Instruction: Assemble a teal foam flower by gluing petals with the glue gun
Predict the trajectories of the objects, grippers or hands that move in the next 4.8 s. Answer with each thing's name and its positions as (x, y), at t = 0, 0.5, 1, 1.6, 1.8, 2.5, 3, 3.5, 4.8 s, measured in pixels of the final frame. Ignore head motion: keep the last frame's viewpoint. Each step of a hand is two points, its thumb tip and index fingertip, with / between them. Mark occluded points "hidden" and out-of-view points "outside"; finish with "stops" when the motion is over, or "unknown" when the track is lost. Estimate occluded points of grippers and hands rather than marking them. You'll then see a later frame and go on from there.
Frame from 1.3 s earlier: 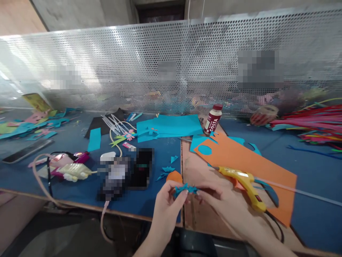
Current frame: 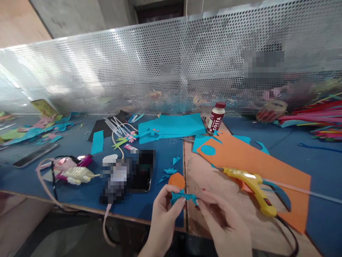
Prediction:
teal foam flower of joined petals: (180, 196) (183, 200) (184, 205) (182, 201) (182, 199) (182, 195) (182, 199) (183, 202) (170, 194)
folded teal foam petal: (192, 198) (193, 204) (195, 208) (193, 204) (192, 200) (190, 196) hidden hidden hidden
left hand: (184, 197)/(179, 194) (185, 201)/(179, 196) (186, 206)/(180, 202) (184, 201)/(178, 196) (185, 200)/(179, 193) (185, 197)/(180, 191) (188, 199)/(175, 186) (191, 202)/(178, 183) (172, 196)/(168, 181)
right hand: (200, 203)/(200, 195) (202, 213)/(214, 203) (202, 219)/(204, 215) (196, 209)/(195, 205) (195, 208)/(194, 207) (191, 204)/(192, 209) (192, 201)/(194, 208) (194, 202)/(193, 204) (185, 173)/(177, 165)

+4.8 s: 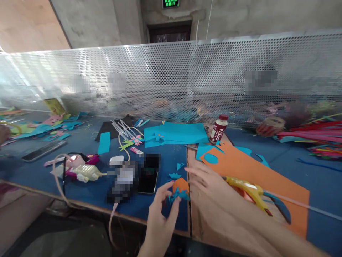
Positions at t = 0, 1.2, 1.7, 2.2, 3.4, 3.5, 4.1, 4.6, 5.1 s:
teal foam flower of joined petals: (178, 196) (185, 201) (185, 201) (185, 201) (180, 201) (180, 203) (190, 207) stops
folded teal foam petal: (180, 166) (185, 188) (198, 206) (198, 209) (194, 205) (194, 206) (195, 208) (193, 209) (190, 207)
left hand: (179, 198)/(175, 184) (183, 189)/(183, 187) (195, 205)/(193, 205) (196, 206)/(191, 211) (181, 206)/(181, 193) (182, 208)/(184, 194) (192, 212)/(199, 206) (192, 212)/(195, 206) (194, 209)/(194, 206)
right hand: (191, 178)/(183, 169) (192, 196)/(191, 185) (195, 209)/(196, 203) (203, 205)/(197, 211) (198, 204)/(194, 204) (198, 206)/(194, 202) (200, 204)/(194, 206) (200, 208)/(196, 208) (199, 213)/(195, 212)

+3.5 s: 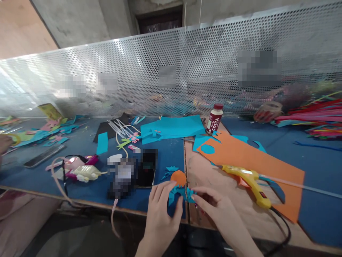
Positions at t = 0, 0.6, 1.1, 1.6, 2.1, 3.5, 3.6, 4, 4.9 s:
teal foam flower of joined petals: (176, 193) (188, 190) stops
folded teal foam petal: (190, 195) (190, 197) (188, 197) (186, 196) (188, 199) (196, 177) stops
left hand: (178, 198)/(179, 185) (188, 200)/(194, 194) (187, 200)/(190, 195) (188, 197)/(188, 194) (190, 201)/(189, 195) (195, 181)/(195, 170) (195, 178)/(196, 167) (194, 176)/(197, 168) (195, 177)/(194, 174)
right hand: (193, 194)/(189, 191) (194, 192)/(189, 195) (194, 196)/(190, 197) (193, 201)/(189, 200) (196, 202)/(192, 199) (201, 178)/(198, 178) (202, 176)/(198, 173) (203, 174)/(199, 172) (200, 176)/(199, 175)

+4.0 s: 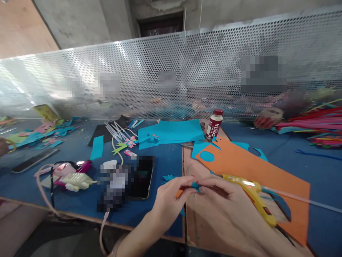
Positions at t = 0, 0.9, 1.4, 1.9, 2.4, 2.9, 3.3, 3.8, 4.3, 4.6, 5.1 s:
folded teal foam petal: (196, 186) (195, 190) (196, 191) (196, 195) (196, 195) (195, 195) (195, 196) (195, 190) (194, 189) (195, 191) (197, 191)
left hand: (193, 189)/(195, 180) (193, 190)/(192, 187) (196, 193)/(193, 189) (196, 190)/(195, 190) (195, 191)/(195, 191) (192, 190)/(191, 181) (192, 190)/(190, 179) (195, 193)/(191, 176) (196, 195)/(192, 179) (194, 196)/(195, 180) (195, 195)/(193, 178)
right hand: (202, 188)/(197, 185) (199, 190)/(198, 189) (199, 188)/(197, 191) (201, 191)/(197, 195) (202, 191)/(198, 195) (202, 192)/(196, 194) (198, 192)/(197, 196) (204, 191)/(200, 190) (207, 194)/(201, 195) (207, 193)/(202, 195) (206, 192)/(201, 189)

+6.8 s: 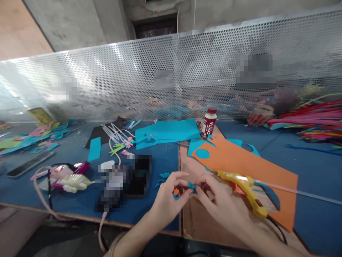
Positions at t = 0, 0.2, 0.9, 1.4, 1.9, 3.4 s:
left hand: (191, 190)/(189, 176) (191, 190)/(189, 181) (188, 187)/(189, 187) (190, 191)/(192, 188) (189, 189)/(192, 189) (191, 190)/(190, 190)
right hand: (198, 186)/(198, 192) (196, 185)/(198, 192) (200, 188)/(194, 189) (201, 187)/(196, 190) (198, 185)/(194, 184) (196, 186)/(197, 193)

